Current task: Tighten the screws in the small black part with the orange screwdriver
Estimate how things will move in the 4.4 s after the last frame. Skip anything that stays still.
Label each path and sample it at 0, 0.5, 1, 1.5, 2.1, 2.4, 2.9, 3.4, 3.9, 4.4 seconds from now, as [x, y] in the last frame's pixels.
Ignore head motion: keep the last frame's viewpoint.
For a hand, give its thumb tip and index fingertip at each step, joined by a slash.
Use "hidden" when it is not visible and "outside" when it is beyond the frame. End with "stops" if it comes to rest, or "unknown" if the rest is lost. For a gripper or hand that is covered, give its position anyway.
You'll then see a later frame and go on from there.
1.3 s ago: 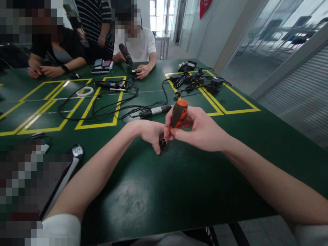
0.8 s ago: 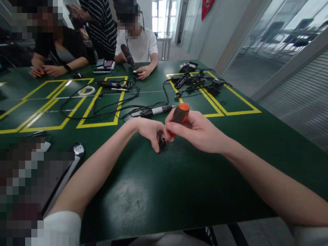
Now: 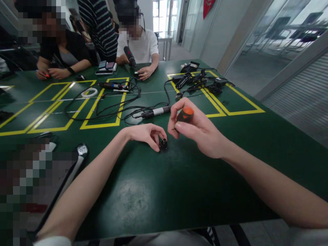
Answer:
orange and black screwdriver: [183, 120] [178, 129] [186, 121] [191, 125] [190, 123] [187, 127] [193, 122] [190, 124] [188, 126] [196, 124]
small black part: [162, 143] [162, 147] [163, 149] [164, 151] [165, 151] stops
left hand: [159, 154]/[164, 144] [169, 157]/[169, 146] [171, 158]/[170, 148] [172, 160]/[168, 151] [167, 156]/[167, 148] [168, 161]/[167, 149] [169, 161]/[168, 143] [167, 158]/[167, 147] [171, 161]/[169, 149] [171, 161]/[168, 149]
right hand: [170, 124]/[175, 121] [174, 116]/[170, 116] [191, 103]/[185, 118] [195, 109]/[190, 122] [186, 107]/[185, 133] [186, 110]/[184, 129] [186, 105]/[186, 131] [190, 104]/[185, 123] [188, 110]/[186, 125] [187, 108]/[193, 134]

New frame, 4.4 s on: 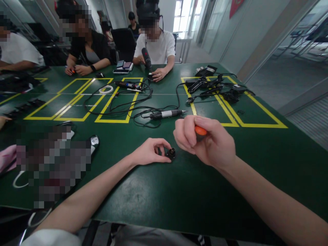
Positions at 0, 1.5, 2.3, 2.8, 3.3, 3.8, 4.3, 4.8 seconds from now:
orange and black screwdriver: [199, 133] [189, 134] [187, 139] [190, 138] [188, 138] [197, 139] [197, 136] [196, 139]
left hand: [173, 163]/[172, 151] [172, 164]/[171, 153] [171, 162]/[172, 154] [174, 163]/[175, 152] [174, 163]/[175, 151] [174, 161]/[176, 152] [176, 162]/[175, 153] [167, 159]/[172, 153]
right hand: [192, 117]/[195, 142] [192, 121]/[185, 133] [195, 127]/[188, 136] [200, 131]/[192, 138] [192, 124]/[187, 138] [193, 122]/[194, 149] [195, 123]/[192, 144] [195, 124]/[192, 146]

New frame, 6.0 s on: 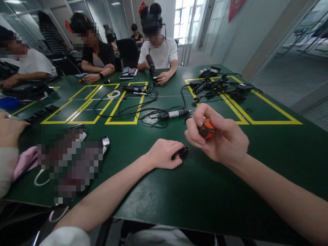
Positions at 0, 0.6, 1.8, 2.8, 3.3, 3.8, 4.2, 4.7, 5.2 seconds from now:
orange and black screwdriver: [206, 131] [209, 125] [206, 131] [206, 130] [207, 129] [209, 126] [204, 127] [207, 126] [208, 124]
left hand: [178, 156]/[181, 153] [188, 159]/[185, 149] [188, 160]/[184, 147] [186, 159]/[185, 147] [186, 158]/[186, 149] [187, 158]/[187, 149] [187, 159]/[185, 149] [182, 159]/[183, 147] [178, 155]/[181, 148]
right hand: [210, 112]/[204, 128] [205, 108]/[206, 129] [212, 110]/[203, 129] [209, 112]/[199, 130] [214, 112]/[202, 134] [209, 113]/[204, 136] [206, 113]/[200, 126] [207, 113]/[204, 123] [213, 112]/[205, 123]

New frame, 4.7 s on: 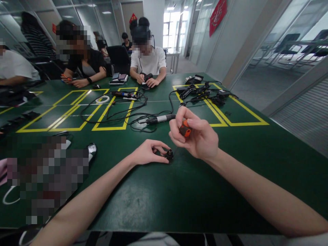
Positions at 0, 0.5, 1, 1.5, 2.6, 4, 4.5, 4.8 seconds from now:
right hand: [184, 119]/[183, 127] [188, 118]/[184, 127] [188, 124]/[183, 134] [189, 118]/[184, 135] [186, 120]/[182, 133] [191, 118]/[184, 134] [191, 114]/[183, 133] [187, 109]/[187, 135]

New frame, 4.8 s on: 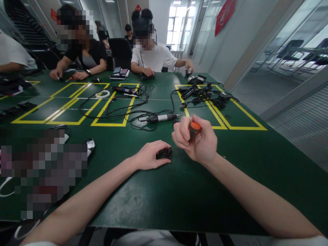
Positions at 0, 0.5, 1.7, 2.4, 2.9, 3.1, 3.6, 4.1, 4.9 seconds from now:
orange and black screwdriver: [193, 131] [190, 131] [191, 130] [189, 136] [187, 133] [184, 133] [185, 135] [184, 131] [186, 135]
right hand: [192, 112]/[189, 137] [192, 115]/[188, 131] [188, 116]/[190, 139] [193, 119]/[184, 135] [195, 113]/[182, 136] [190, 118]/[182, 133] [189, 122]/[182, 135] [192, 112]/[181, 130] [167, 137]/[177, 142]

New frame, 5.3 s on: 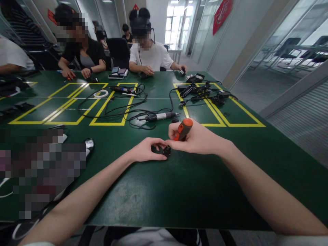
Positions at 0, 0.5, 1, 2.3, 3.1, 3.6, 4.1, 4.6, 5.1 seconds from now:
right hand: [166, 144]/[175, 144] [169, 147]/[169, 142] [172, 146]/[168, 140] [171, 146]/[168, 141] stops

